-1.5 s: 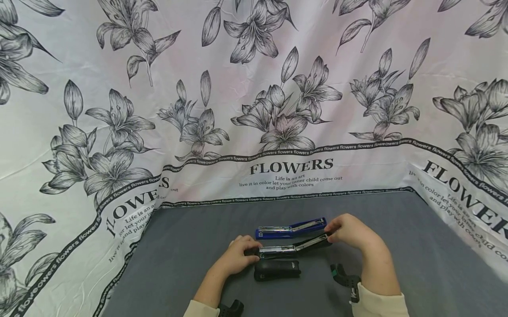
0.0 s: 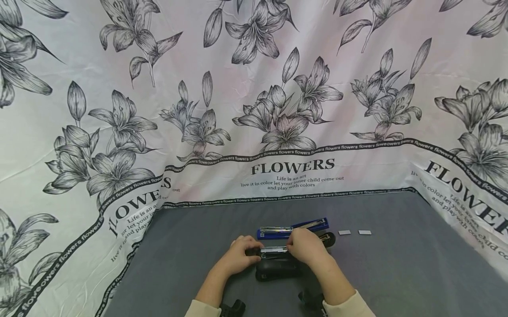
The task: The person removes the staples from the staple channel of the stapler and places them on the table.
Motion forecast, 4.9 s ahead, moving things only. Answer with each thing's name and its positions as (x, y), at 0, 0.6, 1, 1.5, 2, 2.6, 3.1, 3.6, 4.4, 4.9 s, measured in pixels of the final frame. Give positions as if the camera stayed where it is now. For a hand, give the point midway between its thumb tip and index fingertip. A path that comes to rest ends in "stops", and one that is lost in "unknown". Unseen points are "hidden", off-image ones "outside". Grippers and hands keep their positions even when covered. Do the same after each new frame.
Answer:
silver strip of staples: hidden hidden hidden hidden (272, 249) (275, 246) (282, 241) (300, 231) (332, 225) (352, 235)
right hand: (293, 249) (295, 248) (289, 252) (287, 252) (282, 247) (282, 244) (290, 236) (307, 228) (339, 222) (359, 233)

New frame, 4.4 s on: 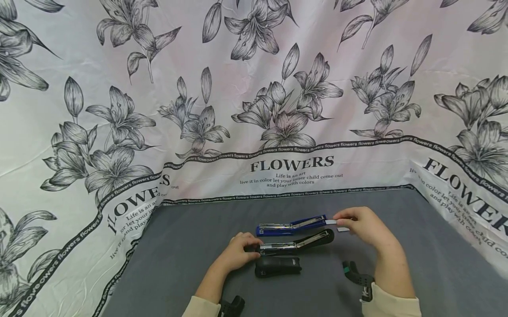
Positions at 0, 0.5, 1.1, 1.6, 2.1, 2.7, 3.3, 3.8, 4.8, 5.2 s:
black stapler: (288, 247) (288, 247) (288, 247) (288, 247) (288, 246) (288, 246) (287, 247) (278, 248) stops
silver strip of staples: (331, 222) (351, 232) (346, 248) stops
right hand: (338, 219) (357, 230) (353, 245) (352, 245) (340, 225) (316, 221) (291, 231) (283, 244) (283, 247) (283, 248)

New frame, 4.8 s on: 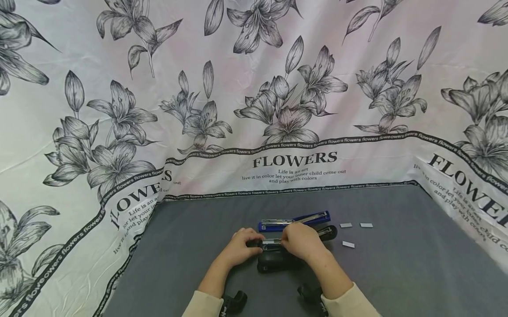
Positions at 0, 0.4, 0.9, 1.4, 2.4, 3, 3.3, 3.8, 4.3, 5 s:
black stapler: (278, 244) (278, 244) (272, 245) (316, 235) (315, 235) (286, 242) (289, 242) stops
silver strip of staples: (269, 241) (269, 241) (269, 241) (268, 240) (266, 238) (274, 224) (285, 217) (308, 209) (332, 207) (362, 219)
right hand: (285, 243) (286, 245) (280, 246) (274, 239) (272, 235) (283, 222) (293, 215) (317, 207) (340, 205) (369, 216)

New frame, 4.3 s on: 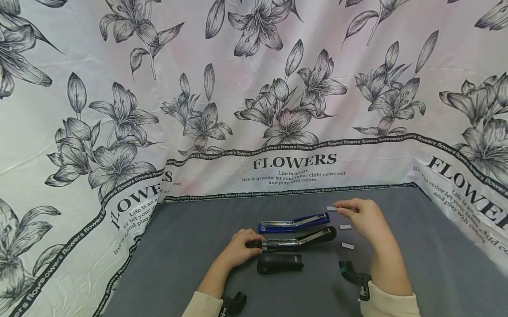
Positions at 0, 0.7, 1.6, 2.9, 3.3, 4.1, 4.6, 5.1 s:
black stapler: (291, 243) (289, 243) (292, 242) (295, 243) (295, 244) (293, 243) (315, 236) (314, 239)
black stapler: (280, 262) (280, 262) (280, 262) (280, 262) (280, 262) (280, 262) (280, 262) (267, 264)
silver strip of staples: (332, 209) (361, 221) (368, 244) (376, 244) stops
right hand: (339, 206) (368, 218) (374, 241) unknown

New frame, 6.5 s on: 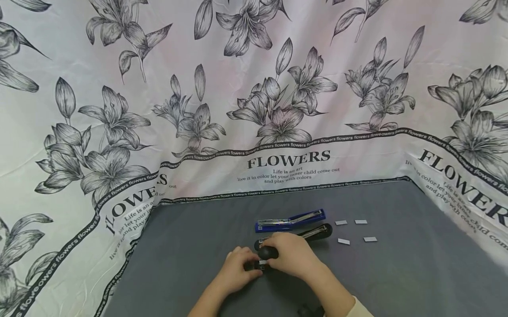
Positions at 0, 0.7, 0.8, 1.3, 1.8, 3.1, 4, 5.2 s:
black stapler: (268, 259) (285, 259) (286, 259) (291, 258) (291, 258) (275, 264) (275, 263) (292, 259)
silver strip of staples: hidden (274, 260) (274, 260) (274, 260) (274, 260) (275, 259) (272, 258) (305, 230)
right hand: (269, 254) (297, 241) (300, 242) (318, 243) (326, 247) (285, 263) (279, 254) (315, 229)

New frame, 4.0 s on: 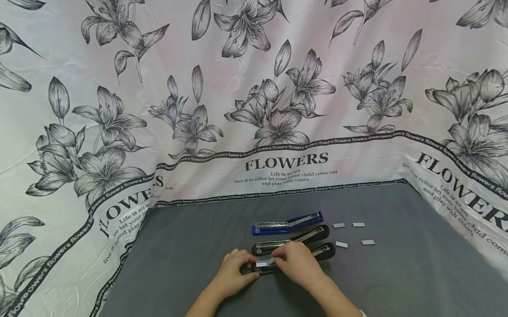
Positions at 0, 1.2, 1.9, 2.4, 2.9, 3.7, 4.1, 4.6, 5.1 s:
black stapler: (273, 267) (290, 263) stops
silver strip of staples: (269, 262) (303, 234) (329, 232) (347, 249) (345, 265) stops
right hand: (276, 257) (313, 232) (338, 230) (355, 247) (356, 261) (352, 248) (338, 235) (315, 231) (289, 244)

